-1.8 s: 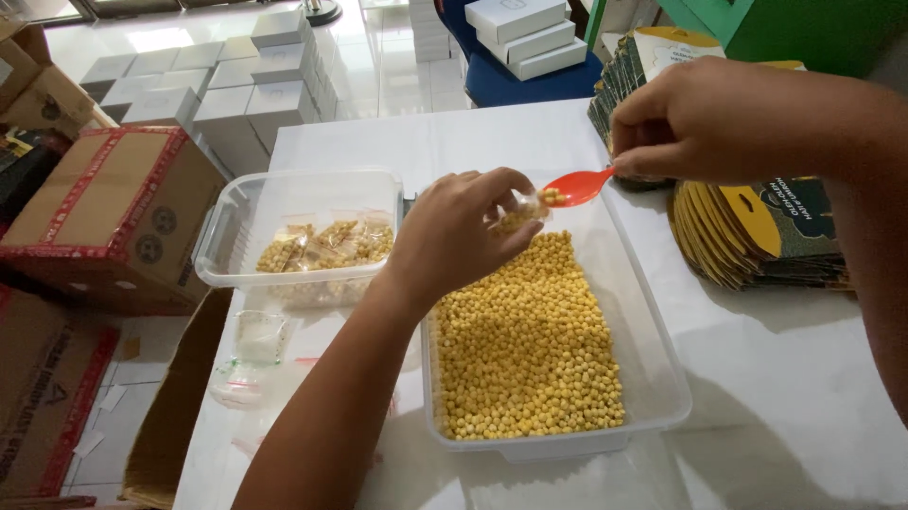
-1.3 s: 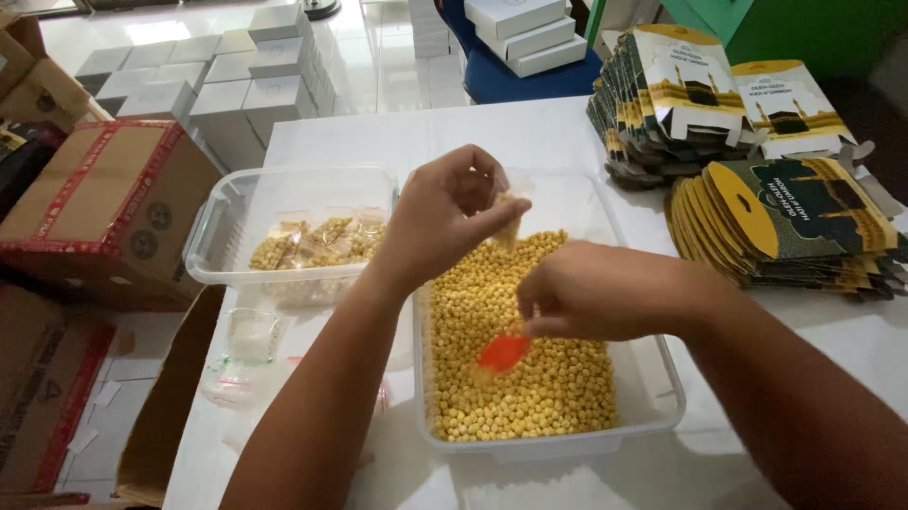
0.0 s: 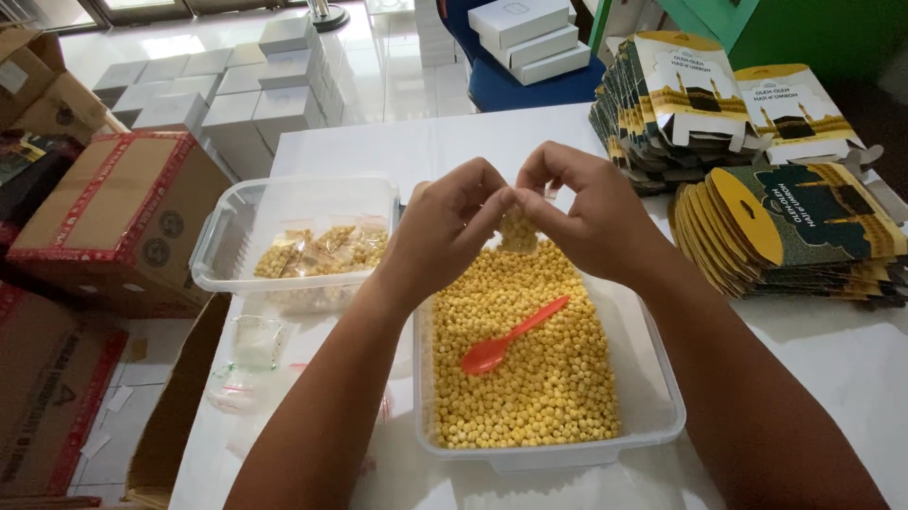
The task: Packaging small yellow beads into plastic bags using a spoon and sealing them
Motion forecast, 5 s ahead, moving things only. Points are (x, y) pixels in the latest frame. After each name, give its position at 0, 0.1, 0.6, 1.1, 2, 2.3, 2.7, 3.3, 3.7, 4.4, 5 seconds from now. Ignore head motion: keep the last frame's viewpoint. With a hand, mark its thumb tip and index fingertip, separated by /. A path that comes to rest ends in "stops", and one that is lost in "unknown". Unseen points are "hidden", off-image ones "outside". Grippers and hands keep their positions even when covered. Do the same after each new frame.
small clear zip bag: (516, 227) (515, 223) (510, 209) (505, 210) (324, 248) hidden hidden hidden hidden hidden hidden
small clear zip bag: hidden hidden hidden hidden hidden hidden hidden (336, 416) (291, 379) (513, 215) (513, 229)
left hand: (511, 191)/(506, 202) (505, 187)/(503, 200) (497, 177)/(496, 193) (494, 179)/(488, 197) (322, 254)/(317, 201) (242, 171)/(174, 115) (346, 445)/(333, 418) (323, 434)/(325, 453) (320, 365)/(316, 369) (504, 195)/(504, 203) (528, 227)/(497, 233)
right hand: (517, 193)/(520, 197) (517, 190)/(517, 193) (530, 178)/(529, 181) (536, 184)/(538, 189) (517, 189)/(546, 212) (512, 195)/(541, 216) (527, 191)/(546, 208) (517, 198)/(539, 216) (512, 204)/(536, 217) (529, 209)/(528, 218) (504, 223)/(529, 238)

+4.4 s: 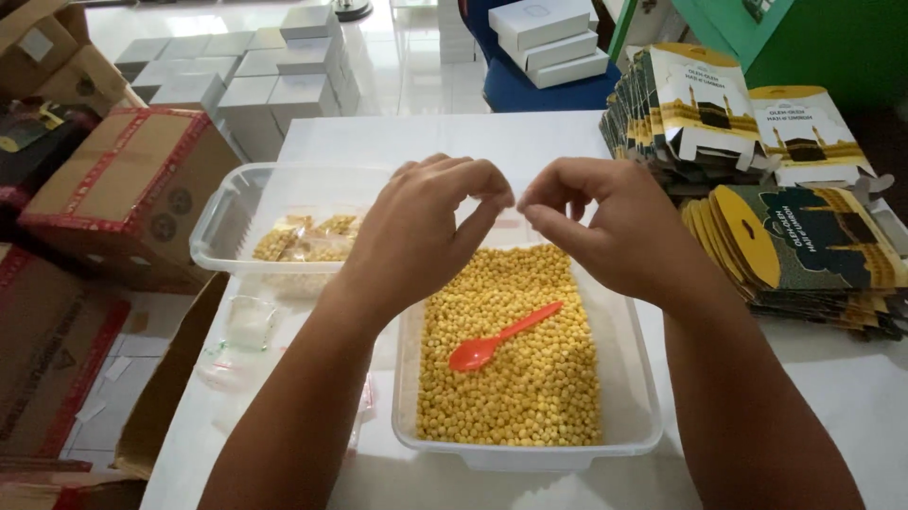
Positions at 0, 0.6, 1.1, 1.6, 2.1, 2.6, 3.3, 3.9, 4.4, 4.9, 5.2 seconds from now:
small clear zip bag: (511, 217) (511, 231) (505, 235) (502, 233) (503, 234) (505, 231) (513, 232) (521, 233) (520, 225) (521, 232) (506, 217)
left hand: (503, 196)/(503, 204) (526, 229)/(495, 233) (514, 217)/(496, 239) (512, 216)/(502, 245) (502, 223)/(491, 241) (509, 218)/(489, 228) (516, 231)/(500, 244) (518, 237)/(506, 238) (542, 247)/(533, 195) (541, 254)/(531, 219) (535, 248)/(520, 195)
right hand: (528, 212)/(526, 221) (503, 225)/(527, 241) (504, 232)/(501, 243) (496, 236)/(504, 246) (516, 226)/(518, 239) (510, 226)/(514, 247) (520, 239)/(535, 245) (527, 226)/(554, 256) (528, 213)/(556, 251) (509, 218)/(571, 257) (560, 211)/(609, 242)

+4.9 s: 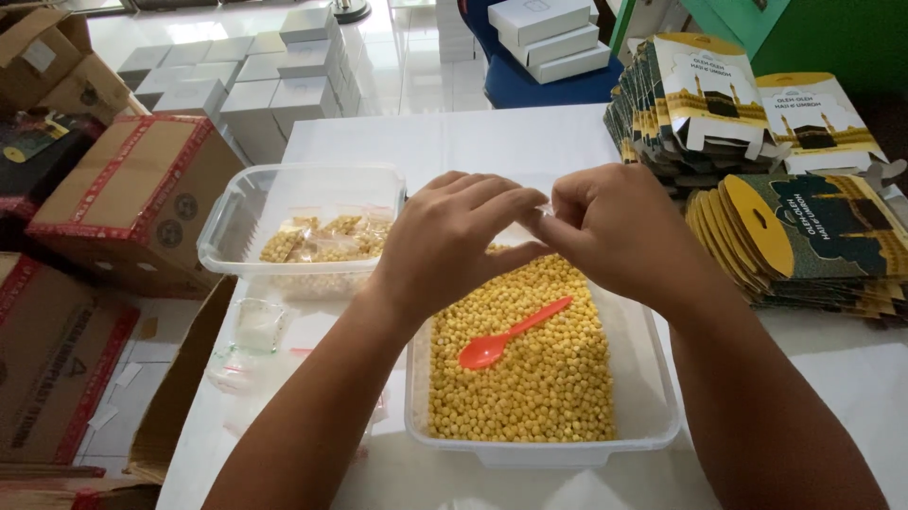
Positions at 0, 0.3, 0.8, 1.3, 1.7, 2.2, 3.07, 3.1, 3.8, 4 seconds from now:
red plastic spoon: (508, 334) (508, 334) (503, 343) (494, 297) (502, 374) (582, 258) (585, 217) (585, 217) (605, 198) (539, 300)
small clear zip bag: (528, 225) (512, 210) (506, 206) (504, 207) (506, 208) (508, 226) (510, 232) (511, 232) (502, 212) (499, 197)
left hand: (549, 247)/(538, 211) (542, 241)/(525, 187) (525, 221)/(514, 196) (523, 226)/(508, 194) (524, 226)/(513, 194) (536, 248)/(521, 219) (540, 259)/(532, 218) (539, 259)/(532, 218) (530, 221)/(514, 202) (521, 199)/(505, 173)
right hand: (515, 211)/(579, 249) (567, 202)/(617, 232) (528, 329)/(530, 328) (517, 287)/(519, 294) (522, 356)/(530, 363) (612, 252)/(619, 261) (608, 210)/(632, 211) (606, 210)/(631, 211) (627, 199)/(669, 202) (550, 280)/(568, 295)

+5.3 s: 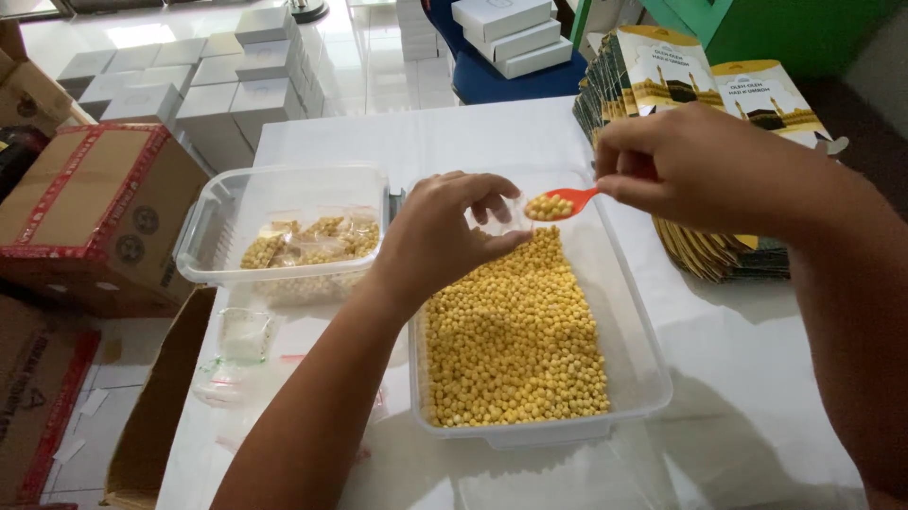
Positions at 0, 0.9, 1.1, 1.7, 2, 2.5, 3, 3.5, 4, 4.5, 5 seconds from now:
red plastic spoon: (583, 195) (581, 200) (568, 191) (534, 283) (515, 340) (554, 271) (583, 193) (568, 187) (548, 291) (522, 333) (522, 333)
small clear zip bag: (504, 220) (511, 228) (507, 224) (489, 191) (485, 187) (496, 195) (504, 222) (506, 219) (498, 208) (504, 202) (510, 191)
left hand: (529, 242)/(516, 202) (537, 244)/(524, 216) (534, 238)/(519, 216) (505, 179)/(498, 161) (498, 172)/(496, 154) (518, 210)/(503, 189) (528, 244)/(517, 211) (531, 239)/(522, 214) (524, 211)/(493, 204) (506, 183)/(494, 185) (498, 170)/(495, 168)
right hand: (603, 190)/(614, 194) (599, 193)/(619, 196) (607, 181)/(624, 187) (543, 261)/(552, 279) (520, 320)/(537, 332) (577, 266)/(584, 280) (612, 191)/(623, 186) (593, 181)/(610, 183) (575, 277)/(579, 285) (494, 224)/(510, 214) (524, 165)/(523, 168)

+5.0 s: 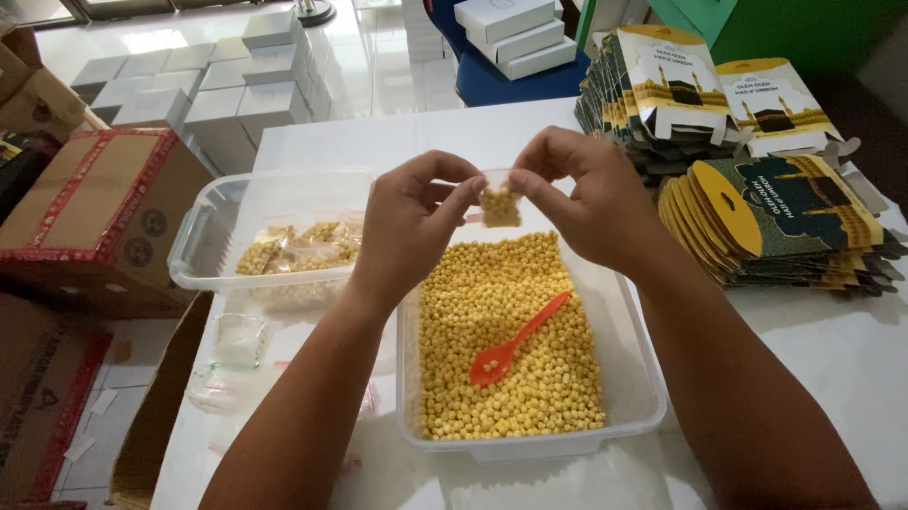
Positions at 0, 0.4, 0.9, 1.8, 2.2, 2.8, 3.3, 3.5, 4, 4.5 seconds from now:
small clear zip bag: (498, 200) (497, 210) (499, 218) (478, 218) (476, 192) (321, 227) hidden hidden hidden hidden
left hand: (485, 179)/(483, 177) (486, 186)/(484, 187) (489, 196)/(488, 197) (471, 191)/(471, 198) (503, 217)/(471, 170) (327, 212)/(308, 166) (105, 157)/(83, 161) (335, 360)/(327, 382) (314, 431)/(305, 449) (309, 437)/(305, 459)
right hand: (512, 173)/(512, 176) (503, 187)/(510, 189) (498, 195)/(505, 201) (500, 198)/(510, 208) (510, 180)/(512, 185) (504, 194)/(513, 201) (501, 215)/(520, 228) (497, 220)/(522, 234) (497, 227)/(521, 236) (496, 234)/(518, 244)

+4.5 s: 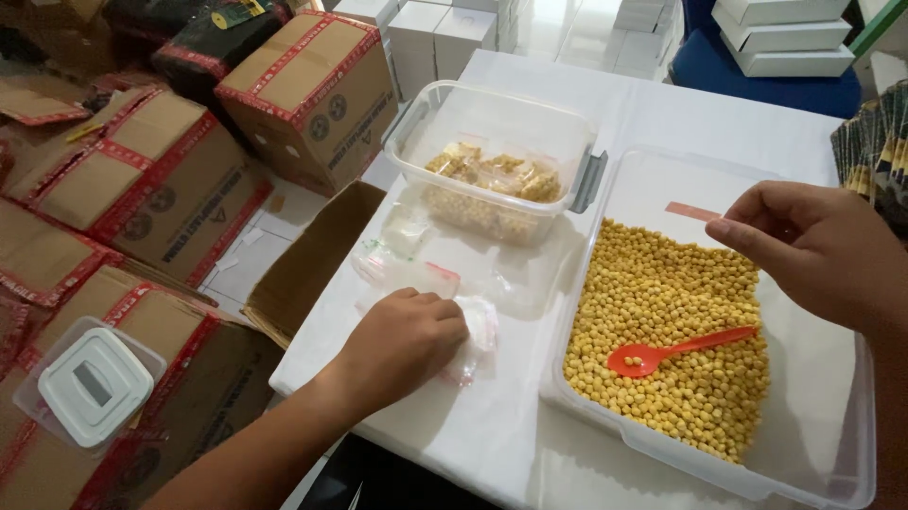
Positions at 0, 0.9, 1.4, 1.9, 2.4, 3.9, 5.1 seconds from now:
small clear zip bag: (465, 320) (615, 239) (726, 197) (740, 219) (727, 220) (743, 212) (743, 203)
left hand: (444, 333)/(436, 349) (596, 245)/(591, 252) (728, 166)/(781, 105) (785, 204)/(718, 224) (774, 183)/(738, 218) (762, 202)/(736, 209) (751, 229)/(800, 175)
right hand: (713, 227)/(732, 247) (718, 232)/(715, 232) (737, 207)/(737, 228) (738, 211)/(733, 236) (731, 208)/(731, 219) (757, 197)/(766, 218) (770, 192)/(758, 221)

